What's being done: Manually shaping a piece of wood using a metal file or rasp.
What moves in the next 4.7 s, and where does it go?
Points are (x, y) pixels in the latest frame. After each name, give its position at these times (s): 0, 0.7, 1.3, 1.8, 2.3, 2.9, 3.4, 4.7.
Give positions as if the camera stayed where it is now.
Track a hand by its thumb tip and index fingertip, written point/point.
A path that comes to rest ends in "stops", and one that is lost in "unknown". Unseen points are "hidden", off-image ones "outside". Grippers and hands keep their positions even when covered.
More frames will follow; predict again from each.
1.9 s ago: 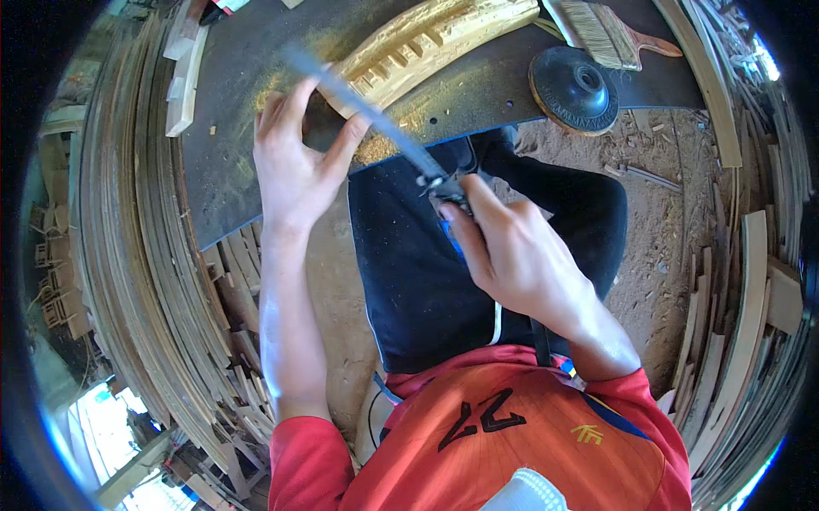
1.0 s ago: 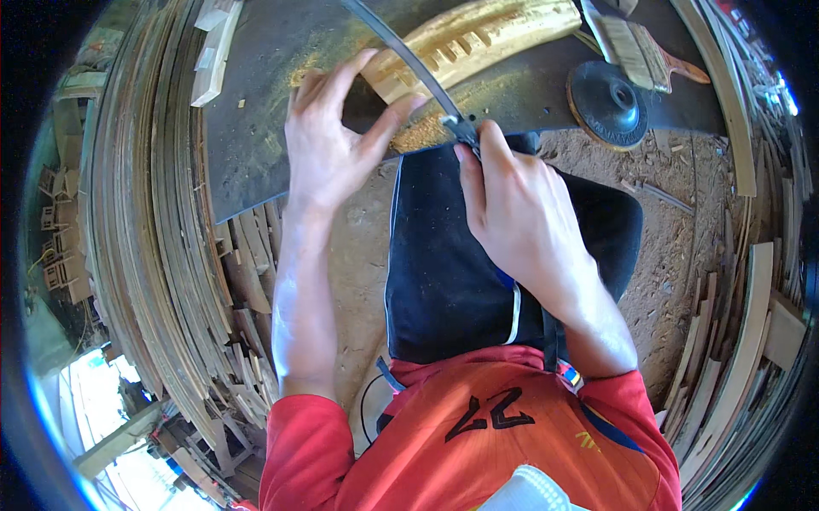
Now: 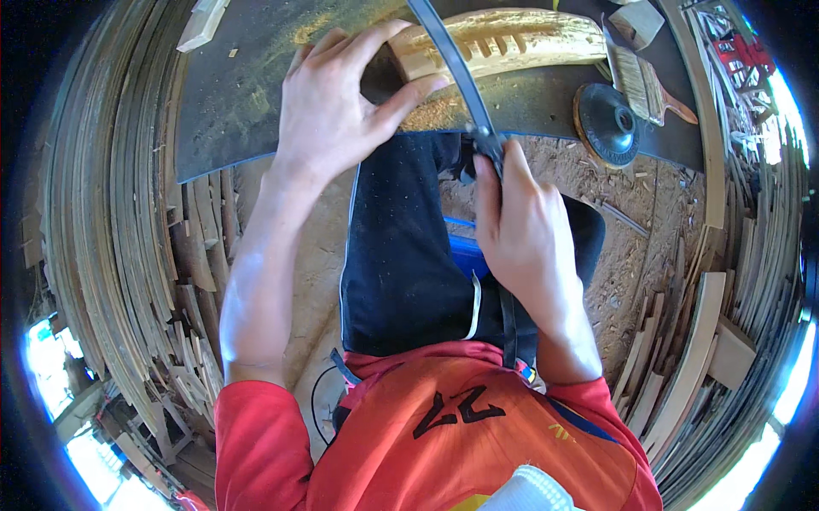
curved notched piece of wood: (499, 40) (508, 45) (500, 41) (505, 44) (506, 56) (507, 48) (492, 52) (496, 35)
long-bladed hand saw/file with dark handle: (477, 112) (490, 141) (473, 117) (466, 78) (481, 120) (480, 115) (461, 76) (576, 88)
left hand: (424, 86)/(402, 26) (438, 85)/(403, 29) (431, 79)/(398, 23) (430, 81)/(403, 23) (429, 76)/(401, 16) (419, 71)/(400, 15) (426, 77)/(401, 24) (444, 74)/(410, 19)
right hand: (476, 157)/(496, 167) (487, 181)/(509, 189) (471, 154)/(491, 168) (470, 141)/(488, 161) (466, 157)/(480, 171) (473, 149)/(480, 167) (459, 140)/(474, 162) (568, 136)/(552, 178)

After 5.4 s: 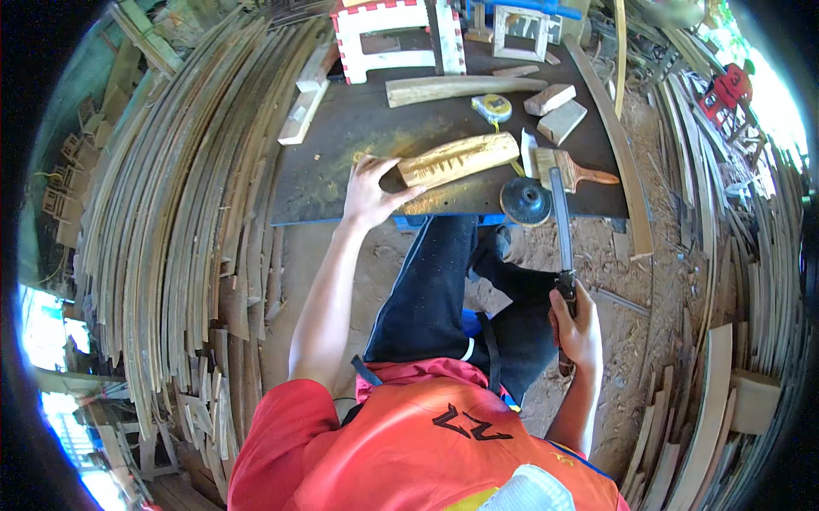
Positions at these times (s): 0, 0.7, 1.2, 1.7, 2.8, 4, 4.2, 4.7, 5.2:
curved notched piece of wood: (458, 158) (394, 119) (401, 123) (399, 112) (389, 110) (399, 180) (402, 170) (418, 159) (422, 158)
long-bladed hand saw/file with dark handle: (566, 255) (537, 295) (477, 247) (505, 262) (496, 272) (508, 272) (491, 266) (422, 213) (405, 211)
left hand: (419, 191)/(397, 161) (390, 93)/(382, 63) (386, 66)/(404, 83) (393, 52)/(409, 68) (369, 47)/(394, 50) (362, 209)/(338, 179) (372, 202)/(349, 174) (391, 195)/(369, 162) (386, 197)/(371, 167)
right hand: (552, 293)/(554, 302) (521, 332)/(526, 340) (474, 296)/(489, 298) (500, 300)/(507, 305) (492, 308)/(502, 315) (500, 305)/(503, 312) (488, 296)/(490, 306) (427, 254)/(436, 241) (409, 244)/(424, 236)

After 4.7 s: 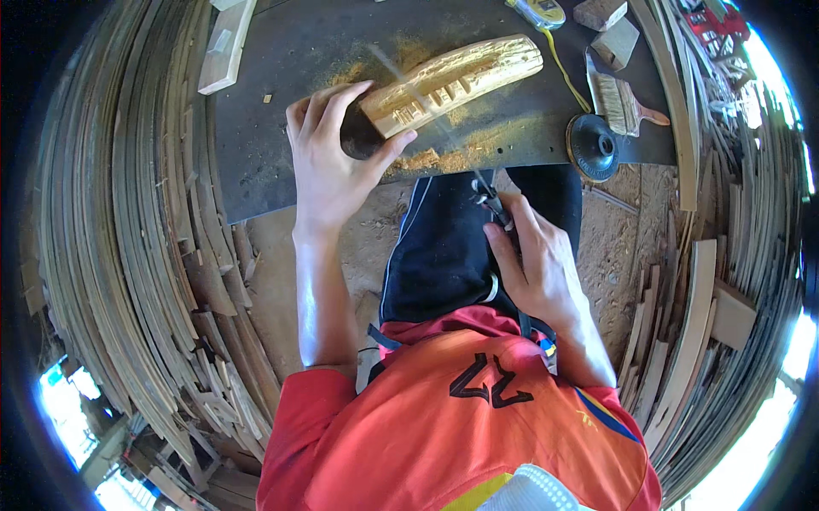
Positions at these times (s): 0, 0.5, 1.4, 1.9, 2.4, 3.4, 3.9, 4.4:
curved notched piece of wood: (452, 80) (456, 77) (449, 77) (450, 73) (468, 83) (545, 23) outside outside
long-bladed hand saw/file with dark handle: (468, 166) (439, 163) (439, 153) (447, 153) (458, 160) (571, 237) (627, 220) (622, 68)
left hand: (410, 136)/(367, 89) (400, 138)/(369, 95) (398, 137)/(365, 94) (406, 140)/(367, 98) (411, 136)/(377, 93) outside outside outside
right hand: (488, 232)/(495, 208) (455, 215)/(475, 199) (458, 197)/(484, 192) (463, 201)/(489, 190) (484, 203)/(470, 230) (565, 273)/(564, 277) (616, 263)/(611, 256) (664, 133)/(664, 114)

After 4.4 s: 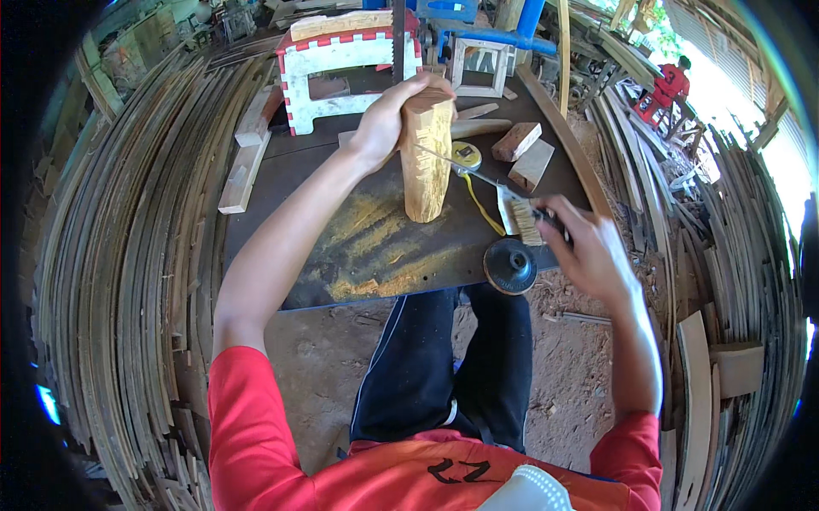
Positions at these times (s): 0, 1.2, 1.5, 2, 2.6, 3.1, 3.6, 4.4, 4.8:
curved notched piece of wood: (426, 153) (430, 220) (399, 225) (347, 283) (406, 257) (400, 260) (404, 256) (408, 234) (403, 241)
long-bladed hand saw/file with dark handle: (499, 187) (547, 299) (509, 299) (549, 331) (486, 321) (423, 317) (423, 309) (430, 300) (427, 311)
left hand: (420, 75)/(449, 96) (485, 169)/(478, 174) (424, 182)/(396, 158) (354, 316)/(298, 283) (411, 303)/(373, 261) (397, 321)/(356, 273) (391, 308)/(361, 255) (396, 293)/(386, 238) (388, 299)/(374, 247)
right hand: (545, 224)/(545, 208) (574, 328)/(577, 316) (537, 324)/(540, 309) (554, 358)/(557, 342) (487, 362)/(483, 336) (444, 344)/(457, 335) (436, 335)/(451, 329) (439, 329)/(444, 332) (437, 336)/(444, 337)

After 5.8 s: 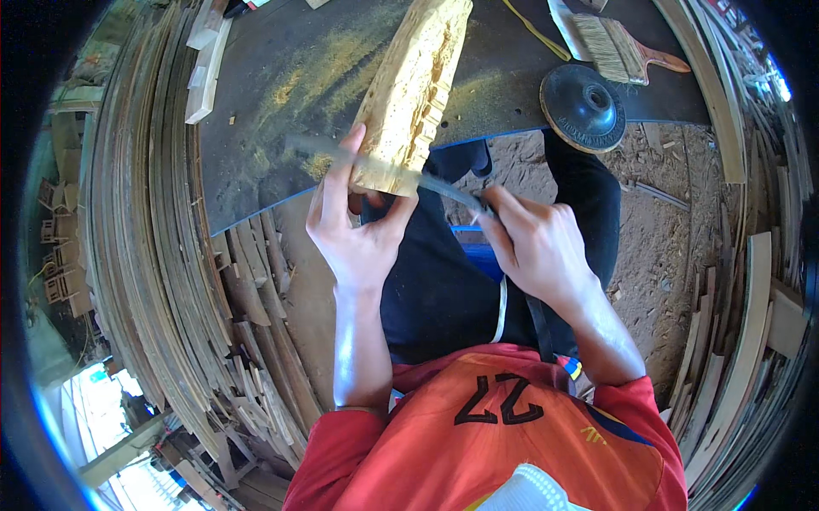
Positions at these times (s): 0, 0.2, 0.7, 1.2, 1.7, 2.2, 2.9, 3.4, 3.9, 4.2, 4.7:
curved notched piece of wood: (412, 89) (414, 90) (412, 96) (429, 81) (419, 81) (400, 94) (409, 77) (430, 74) (429, 77) (431, 74) (423, 82)
long-bladed hand saw/file with dark handle: (450, 192) (446, 192) (452, 173) (461, 165) (455, 171) (433, 160) (463, 159) (442, 164) (469, 185) (444, 160) (494, 155)
left hand: (403, 183)/(356, 126) (410, 181)/(360, 127) (409, 176)/(360, 118) (413, 175)/(370, 115) (402, 167)/(356, 106) (393, 168)/(348, 104) (391, 161)/(348, 101) (399, 174)/(360, 111) (395, 168)/(353, 107) (400, 162)/(357, 103) (419, 160)/(369, 103)
right hand: (476, 218)/(489, 204) (472, 212)/(490, 203) (470, 211)/(487, 201) (469, 199)/(484, 189) (469, 200)/(482, 191) (455, 199)/(471, 188) (484, 199)/(494, 193) (471, 208)/(482, 201) (484, 220)/(491, 208) (470, 204)/(481, 201) (500, 199)/(503, 205)

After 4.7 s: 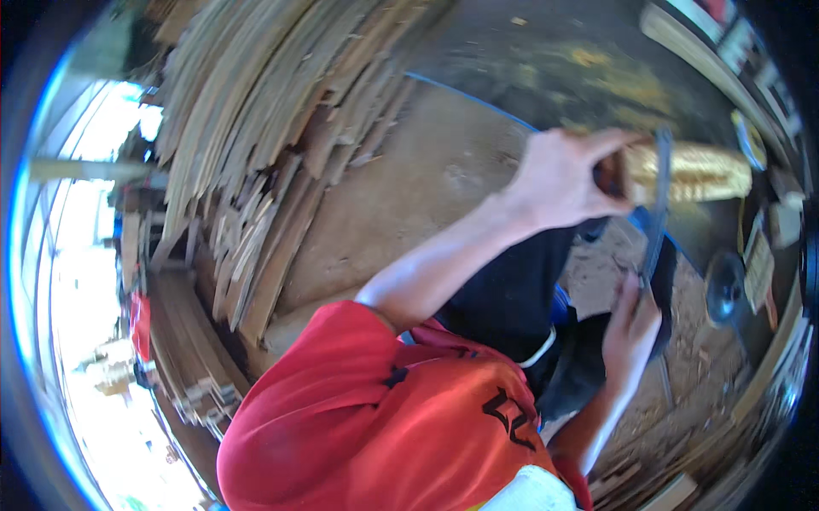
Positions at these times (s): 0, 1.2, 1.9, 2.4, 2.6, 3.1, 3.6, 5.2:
curved notched piece of wood: (681, 172) (670, 166) (676, 166) (658, 153) (661, 165) (660, 155) (648, 147) (675, 152)
long-bladed hand saw/file with dark handle: (653, 249) (624, 223) (642, 251) (631, 220) (642, 274) (633, 253) (633, 215) (662, 208)
left hand: (625, 205)/(641, 140) (602, 195)/(617, 132) (617, 197)/(632, 139) (618, 186)/(625, 125) (619, 188)/(629, 128) (618, 191)/(631, 127) (619, 186)/(618, 121) (627, 172)/(624, 115)
right hand: (631, 279)/(622, 283) (614, 267)/(612, 268) (632, 278)/(632, 279) (627, 252)/(624, 266) (635, 289)/(629, 291) (625, 276)/(623, 284) (625, 250)/(630, 250) (655, 247)/(661, 263)

